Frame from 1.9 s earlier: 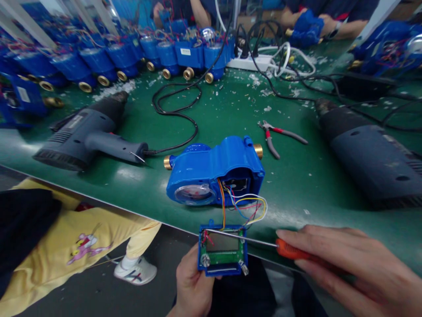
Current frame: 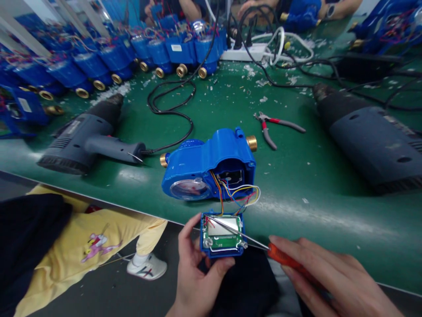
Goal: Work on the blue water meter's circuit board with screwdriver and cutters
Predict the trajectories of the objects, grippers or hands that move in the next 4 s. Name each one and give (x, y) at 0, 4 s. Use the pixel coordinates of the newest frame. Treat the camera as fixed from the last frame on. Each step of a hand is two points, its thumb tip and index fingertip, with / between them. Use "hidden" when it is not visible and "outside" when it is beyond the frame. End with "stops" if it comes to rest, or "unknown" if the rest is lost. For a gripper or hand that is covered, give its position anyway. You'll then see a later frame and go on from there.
LCD circuit board in blue holder: (222, 235) (213, 251)
left hand: (231, 248)/(197, 220) (202, 280)/(212, 205)

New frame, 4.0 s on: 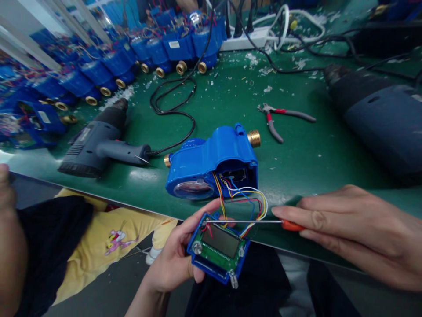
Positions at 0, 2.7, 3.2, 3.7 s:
orange-handled screwdriver: hidden (288, 236) (288, 252) (290, 237)
left hand: (209, 276)/(216, 203) (214, 277)/(209, 208) (216, 278)/(207, 206) (217, 282)/(215, 204)

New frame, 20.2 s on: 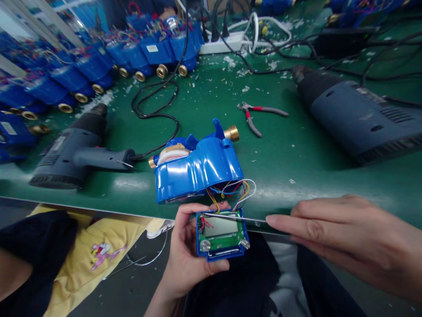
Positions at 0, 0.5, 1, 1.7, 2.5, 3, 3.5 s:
orange-handled screwdriver: (274, 223) (273, 222) (272, 221) (271, 224) (267, 228) (270, 231) (266, 231)
left hand: (230, 272)/(207, 212) (226, 272)/(204, 210) (227, 281)/(210, 213) (215, 283)/(203, 209) (217, 282)/(204, 210) (224, 279)/(205, 209) (221, 274)/(203, 208)

